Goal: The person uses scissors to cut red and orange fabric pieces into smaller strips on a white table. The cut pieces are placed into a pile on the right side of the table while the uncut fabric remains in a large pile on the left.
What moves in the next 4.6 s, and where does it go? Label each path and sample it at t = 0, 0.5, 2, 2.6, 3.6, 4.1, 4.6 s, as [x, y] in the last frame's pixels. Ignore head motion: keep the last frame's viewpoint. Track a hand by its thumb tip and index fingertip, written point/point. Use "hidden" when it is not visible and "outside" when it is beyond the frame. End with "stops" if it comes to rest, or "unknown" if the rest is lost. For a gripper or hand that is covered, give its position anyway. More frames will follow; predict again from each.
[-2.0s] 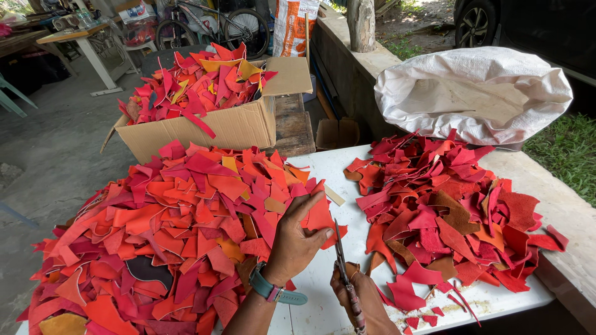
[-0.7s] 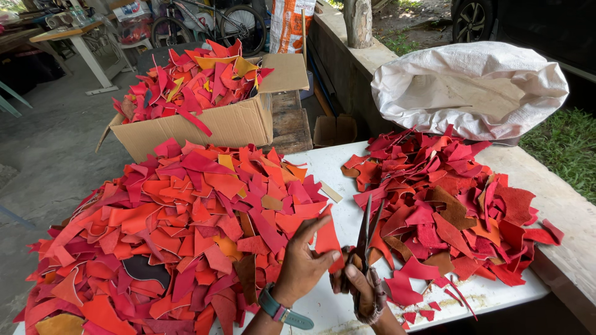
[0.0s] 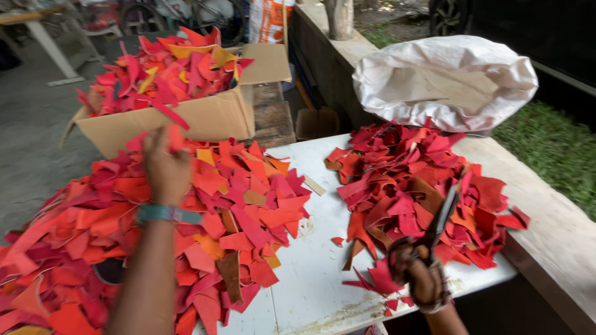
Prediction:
large metal scissors: [428, 242] [439, 256] [423, 240] [431, 250] [328, 259] [333, 263] [329, 264]
notched orange fabric piece: hidden hidden hidden [328, 167] [307, 199] [310, 205] [307, 210]
left hand: [180, 151]/[170, 129] [176, 143]/[165, 129] [373, 184]/[370, 185] [321, 174]/[314, 154] [308, 214]/[300, 190] [317, 215]/[308, 193] [317, 220]/[306, 196]
right hand: [407, 257]/[404, 265] [423, 258]/[419, 261] [394, 232]/[391, 234] [362, 242]/[361, 243] [318, 276]/[313, 271] [323, 277]/[320, 276] [320, 281]/[312, 276]

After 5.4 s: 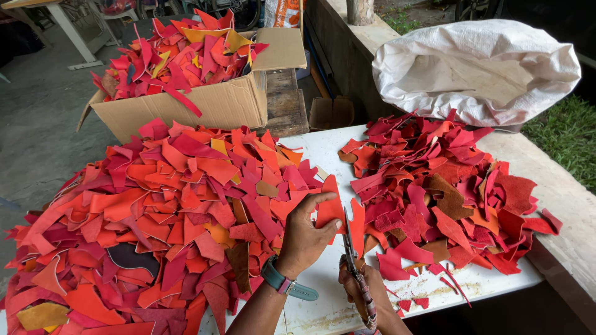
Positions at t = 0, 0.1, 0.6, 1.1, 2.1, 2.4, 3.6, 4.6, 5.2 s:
large metal scissors: [352, 259] [352, 258] [356, 261] [364, 256] [352, 259] [355, 255] [456, 261] [406, 262] [340, 264]
notched orange fabric piece: [330, 207] [331, 205] [340, 219] [350, 229] [326, 211] [335, 218] [191, 149] [183, 154] [183, 154]
pointed orange fabric offcut: hidden hidden hidden hidden [340, 245] [340, 245] [340, 245] [326, 193] [307, 184]
left hand: [340, 221]/[336, 193] [340, 221]/[336, 195] [350, 236]/[346, 209] [351, 234]/[351, 208] [321, 214]/[311, 208] [333, 221]/[322, 213] [184, 139]/[169, 130] [316, 196]/[319, 185] [304, 197]/[301, 173]
right hand: [343, 278]/[345, 283] [344, 276]/[347, 283] [344, 270]/[345, 273] [349, 263]/[354, 271] [344, 274]/[338, 271] [343, 265]/[340, 278] [440, 264]/[437, 274] [402, 250]/[400, 253] [338, 281]/[330, 272]

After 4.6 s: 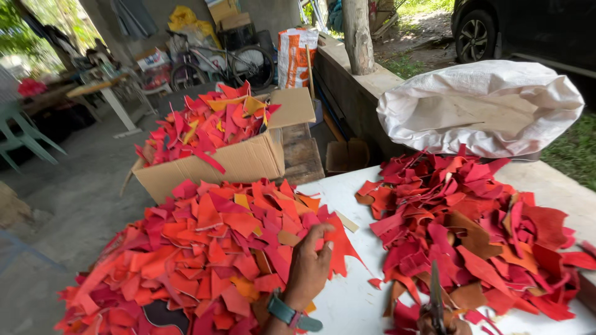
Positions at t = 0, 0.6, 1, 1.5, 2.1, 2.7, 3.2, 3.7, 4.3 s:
large metal scissors: [437, 312] [363, 316] [360, 312] [363, 310] [367, 304] [375, 298] [376, 287] [451, 289] [496, 306]
pointed orange fabric offcut: [337, 242] [318, 235] [331, 247] [337, 245] [349, 250] [360, 261] [363, 268] [218, 196] hidden
left hand: [330, 245]/[331, 233] [317, 246]/[313, 223] [335, 258]/[330, 228] [339, 257]/[336, 225] [351, 264]/[349, 231] [361, 266]/[361, 238] [365, 274]/[364, 247] [225, 204]/[211, 183] [371, 333]/[364, 317]
right hand: [430, 298]/[429, 301] outside/[354, 325] [353, 322]/[347, 317] [357, 330]/[358, 334] [357, 320]/[358, 326] [359, 307]/[363, 321] [362, 301]/[364, 309] [435, 301]/[443, 317] [481, 309]/[483, 326]

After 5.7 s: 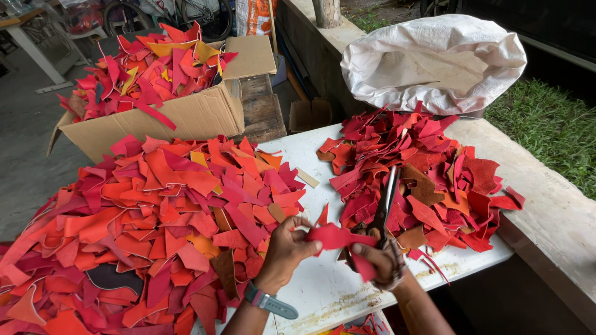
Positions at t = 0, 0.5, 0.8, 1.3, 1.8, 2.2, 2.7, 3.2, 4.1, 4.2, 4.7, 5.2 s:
large metal scissors: [378, 228] [377, 220] [360, 239] [383, 241] [320, 271] [320, 265] [327, 264] [329, 259] [408, 251] [408, 249] [400, 240] [410, 226]
long crimson fabric piece: [337, 239] [343, 251] [334, 267] [311, 231] [293, 218] [289, 221] [295, 220] [299, 211] hidden hidden hidden hidden
rounded crimson fabric offcut: hidden hidden hidden hidden hidden hidden hidden [340, 232] [346, 251] [346, 251] [342, 242] [358, 227]
left hand: [317, 246]/[307, 228] [327, 279]/[325, 245] [329, 266]/[328, 252] [302, 229]/[302, 215] [292, 220]/[286, 199] [297, 226]/[293, 206] [307, 234]/[303, 211] [310, 222]/[308, 204] [200, 174]/[187, 162] [283, 215]/[280, 207] [349, 249]/[348, 237] [309, 217]/[321, 201]
right hand: [354, 250]/[356, 246] [358, 242]/[364, 235] [350, 262]/[353, 250] [366, 251]/[363, 264] [319, 299]/[314, 292] [311, 286]/[313, 278] [321, 286]/[319, 279] [322, 278]/[329, 290] [397, 255]/[394, 262] [395, 254]/[394, 266] [380, 248]/[380, 253] [373, 232]/[374, 230]

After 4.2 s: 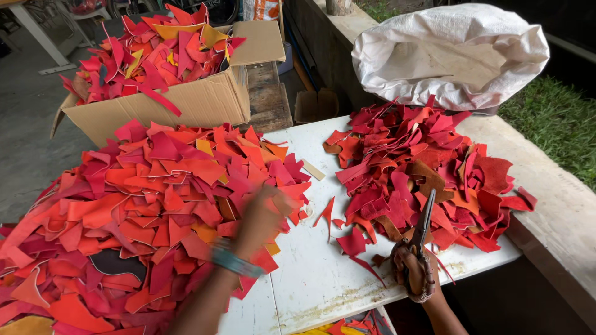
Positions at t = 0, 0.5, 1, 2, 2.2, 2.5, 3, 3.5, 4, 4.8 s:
large metal scissors: [416, 244] [409, 235] [420, 220] [351, 240] [348, 242] [349, 242] [367, 233] [352, 245] [369, 233] [342, 247]
rounded crimson fabric offcut: [352, 243] [350, 235] [366, 220] [330, 196] [330, 200] [329, 207] [329, 223] [323, 238] [325, 236] [324, 208]
left hand: [290, 206]/[287, 197] [356, 242]/[355, 230] [318, 209]/[329, 192] [330, 206]/[330, 187] [335, 210]/[334, 186] [330, 213]/[326, 188] [332, 234]/[324, 227] [326, 232]/[314, 208] [320, 230]/[323, 216] [328, 214]/[327, 192]
right hand: [402, 248]/[401, 260] [388, 242]/[388, 247] [382, 226]/[383, 223] [341, 262]/[342, 259] [337, 263]/[338, 260] [340, 260]/[339, 267] [342, 238]/[340, 245] [331, 253]/[338, 259] [351, 244]/[346, 245] [332, 263]/[335, 273]

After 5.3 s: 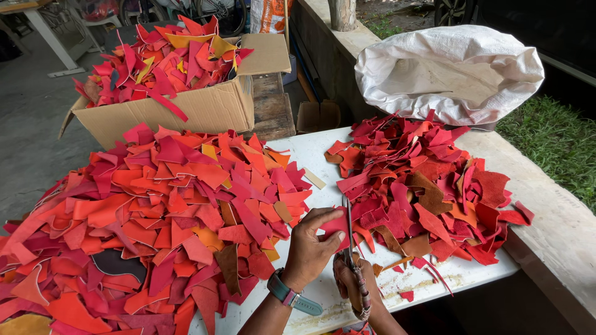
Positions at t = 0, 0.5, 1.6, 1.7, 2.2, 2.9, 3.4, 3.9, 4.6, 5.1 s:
large metal scissors: [350, 253] [391, 248] [432, 253] [434, 252] [433, 253] [433, 250] [410, 220] [403, 250] [353, 280] [354, 281]
rounded crimson fabric offcut: [335, 227] [197, 154] hidden hidden hidden hidden hidden hidden hidden hidden
jagged orange-red fabric piece: hidden hidden hidden hidden hidden [349, 209] [360, 241] [328, 213] [310, 201] [312, 198]
left hand: [342, 232]/[341, 211] [206, 156]/[197, 142] [358, 235]/[364, 237] [371, 236]/[369, 237] [373, 230]/[370, 231] [342, 200]/[332, 186] [330, 232]/[314, 208] [318, 209]/[317, 186] [300, 199]/[301, 180] [306, 202]/[296, 173]
right hand: [338, 263]/[339, 272] [378, 256]/[380, 267] [420, 254]/[417, 268] [420, 253]/[416, 266] [419, 253]/[416, 267] [412, 252]/[409, 254] [379, 239]/[383, 232] [379, 256]/[385, 269] [347, 300]/[345, 296] [340, 291]/[341, 291]

